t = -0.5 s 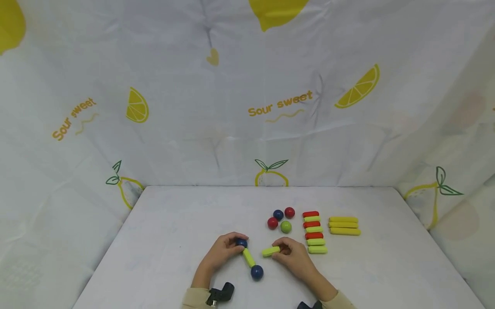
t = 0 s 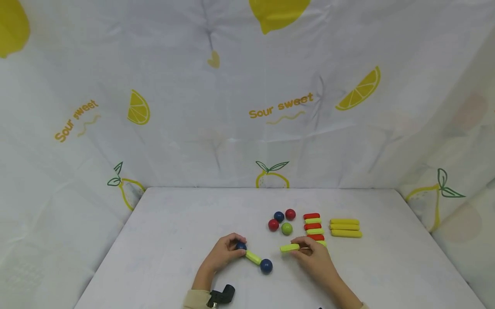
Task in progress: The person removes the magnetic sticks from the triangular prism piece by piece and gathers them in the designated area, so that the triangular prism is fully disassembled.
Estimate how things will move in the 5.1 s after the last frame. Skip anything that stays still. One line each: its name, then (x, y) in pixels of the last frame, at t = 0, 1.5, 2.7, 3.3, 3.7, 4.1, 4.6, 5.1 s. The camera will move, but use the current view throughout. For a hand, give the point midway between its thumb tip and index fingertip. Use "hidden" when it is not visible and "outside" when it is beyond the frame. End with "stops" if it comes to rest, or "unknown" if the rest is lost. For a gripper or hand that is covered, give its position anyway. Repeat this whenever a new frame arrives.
lime green magnetic stick: (290, 248) (320, 258) stops
dark blue magnetic ball: (266, 266) (269, 255) (270, 251) (270, 252) (273, 249) (275, 241) stops
right hand: (297, 248) (333, 253) (271, 251) (272, 252) (276, 247) (279, 241) (278, 239) (268, 248)

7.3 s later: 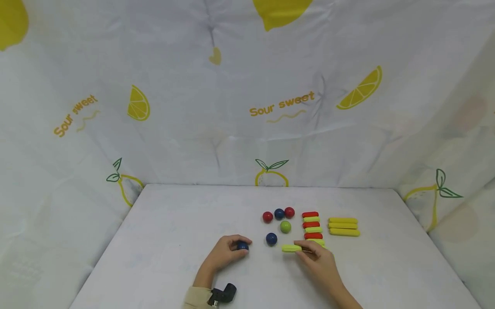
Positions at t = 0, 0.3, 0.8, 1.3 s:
lime green magnetic stick: (292, 248) (314, 260) (319, 263) (319, 263)
right hand: (300, 249) (322, 260) (331, 264) (332, 260)

